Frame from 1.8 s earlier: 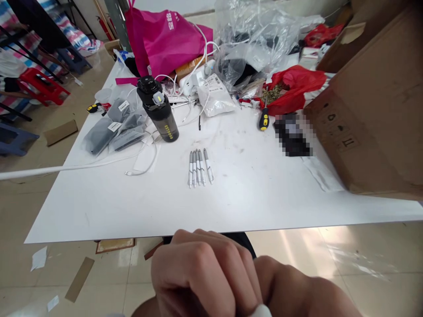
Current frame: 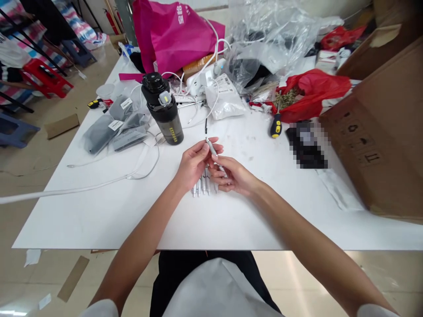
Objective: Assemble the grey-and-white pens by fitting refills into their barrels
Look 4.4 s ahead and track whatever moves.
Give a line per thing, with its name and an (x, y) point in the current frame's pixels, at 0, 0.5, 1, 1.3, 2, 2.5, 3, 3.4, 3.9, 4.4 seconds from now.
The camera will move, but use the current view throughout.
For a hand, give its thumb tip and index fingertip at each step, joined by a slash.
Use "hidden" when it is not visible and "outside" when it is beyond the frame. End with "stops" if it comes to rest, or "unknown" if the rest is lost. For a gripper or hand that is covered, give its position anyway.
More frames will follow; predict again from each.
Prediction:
grey-and-white pen: (216, 157) (215, 155) (221, 154) (221, 155) (218, 153) (215, 153) (213, 149) (212, 149) (211, 149) (219, 155)
left hand: (213, 143)/(217, 140) (215, 146)/(205, 146) (216, 148)/(213, 142) (218, 149)/(212, 140) (216, 147)/(213, 146) (210, 141)/(204, 149) (196, 134)/(195, 144) (193, 133)/(192, 143) (190, 133)/(191, 142) (215, 145)/(214, 150)
right hand: (210, 152)/(214, 166) (217, 156)/(215, 167) (219, 157)/(216, 165) (218, 158)/(217, 164) (221, 159)/(222, 160) (221, 159)/(221, 156) (225, 156)/(216, 152) (225, 155)/(217, 150) (224, 155)/(221, 155) (220, 160)/(222, 156)

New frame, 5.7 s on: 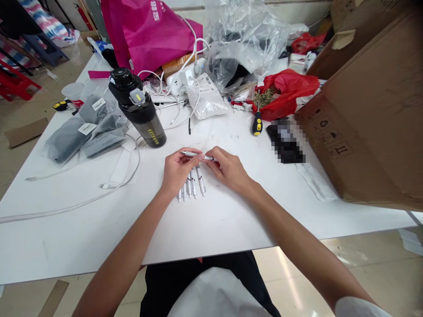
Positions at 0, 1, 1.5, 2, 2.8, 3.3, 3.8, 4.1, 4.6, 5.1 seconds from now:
grey-and-white pen: (200, 156) (199, 158) (199, 159) (196, 159) (213, 161) (219, 157) (250, 154) (250, 158) (241, 150) (225, 181)
left hand: (205, 156)/(201, 154) (205, 155)/(201, 154) (202, 152)/(198, 153) (202, 154)/(200, 151) (213, 164)/(210, 163) (212, 162)/(207, 161) (182, 141)/(186, 149) (181, 141)/(185, 150) (183, 146)/(181, 147) (189, 159)/(177, 164)
right hand: (206, 160)/(206, 161) (205, 160)/(203, 159) (204, 157)/(209, 165) (213, 145)/(212, 162) (217, 144)/(226, 150) (238, 129)/(233, 142) (275, 119)/(257, 142) (273, 124)/(259, 147) (270, 119)/(247, 137) (225, 180)/(219, 169)

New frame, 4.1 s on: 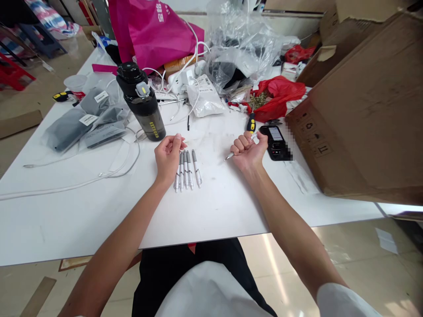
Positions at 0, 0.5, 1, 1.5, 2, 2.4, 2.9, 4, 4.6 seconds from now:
grey-and-white pen: (242, 148) (235, 138) (219, 164) (221, 167) (221, 161) stops
grey-and-white pen: (177, 176) (177, 176) (177, 176) (170, 179) (151, 133) (197, 138) (205, 141) (202, 146) (201, 147)
left hand: (181, 133)/(184, 142) (182, 139)/(180, 141) (187, 152)/(175, 157) (187, 150)/(178, 158) (177, 126)/(178, 133) (193, 139)/(190, 142) (198, 145)/(199, 142) (197, 141)/(192, 147) (198, 141)/(191, 151)
right hand: (264, 122)/(252, 143) (261, 116)/(241, 133) (220, 172)/(215, 162) (221, 172)/(217, 161) (234, 161)/(233, 155) (215, 139)/(215, 140) (214, 140)/(212, 156) (208, 151)/(207, 152) (212, 153)/(210, 151)

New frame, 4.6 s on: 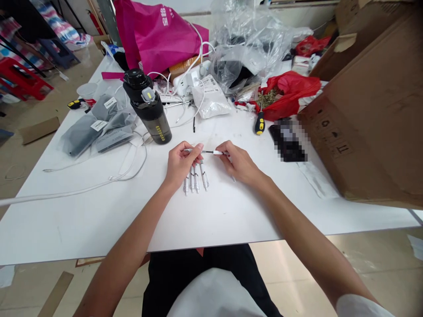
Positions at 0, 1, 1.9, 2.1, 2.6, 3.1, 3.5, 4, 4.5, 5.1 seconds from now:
grey-and-white pen: (208, 152) (206, 143) (213, 157) (213, 158) (210, 156) (207, 155) (209, 157) (210, 157) (212, 156) (214, 150)
left hand: (204, 145)/(198, 154) (193, 138)/(190, 142) (212, 159)/(215, 157) (211, 159)/(213, 158) (211, 157)/(211, 156) (209, 158)/(209, 154) (208, 158)/(207, 159) (208, 158)/(206, 159) (208, 158)/(206, 157) (207, 155)/(207, 151)
right hand: (219, 155)/(217, 153) (225, 147)/(220, 145) (213, 161)/(215, 157) (215, 161)/(215, 159) (216, 159)/(212, 159) (216, 158)/(211, 158) (214, 161)/(213, 158) (214, 160)/(214, 159) (216, 157)/(220, 161) (220, 149)/(220, 153)

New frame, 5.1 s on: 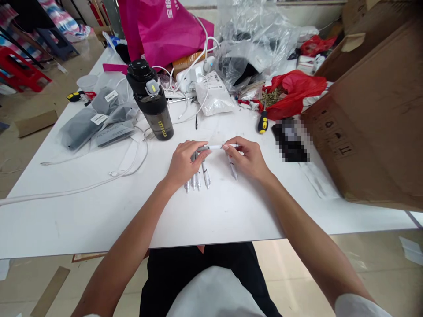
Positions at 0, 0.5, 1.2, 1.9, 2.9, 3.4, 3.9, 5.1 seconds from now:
grey-and-white pen: (217, 147) (219, 147) (235, 140) (279, 141) (247, 130) (232, 140) (231, 148) (229, 161)
grey-and-white pen: (188, 186) (188, 186) (188, 186) (188, 186) (190, 173) (190, 152) (191, 151) (193, 155)
left hand: (210, 152)/(210, 147) (206, 147)/(206, 146) (216, 153)/(215, 152) (197, 145)/(197, 145) (196, 146)/(194, 144) (183, 130)/(181, 131) (185, 133)/(183, 134) (189, 134)/(187, 136)
right hand: (223, 146)/(223, 151) (226, 142)/(228, 155) (247, 127)/(241, 139) (299, 113)/(279, 140) (240, 133)/(243, 132) (235, 141)/(232, 138) (237, 154)/(241, 155) (235, 155)/(244, 162)

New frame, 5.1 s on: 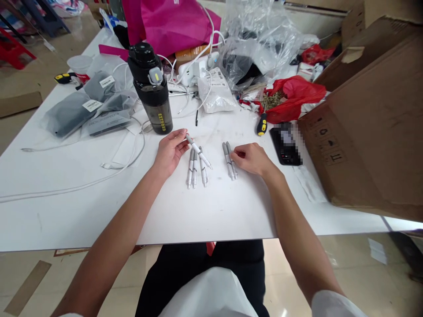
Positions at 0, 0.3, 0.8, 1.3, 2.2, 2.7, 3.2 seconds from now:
grey-and-white pen: (198, 151) (200, 150) (215, 141) (210, 145) (204, 138) (200, 141) (204, 142)
left hand: (189, 129)/(187, 132) (189, 128)/(186, 131) (192, 128)/(193, 134) (202, 135)/(203, 133) (188, 127)/(189, 130) (196, 131)/(192, 130) (198, 133)/(192, 139)
right hand: (233, 155)/(242, 162) (233, 148)/(241, 159) (224, 148)/(221, 147) (217, 150)/(212, 151) (212, 147)/(209, 147) (210, 148)/(206, 147) (212, 148)/(210, 146)

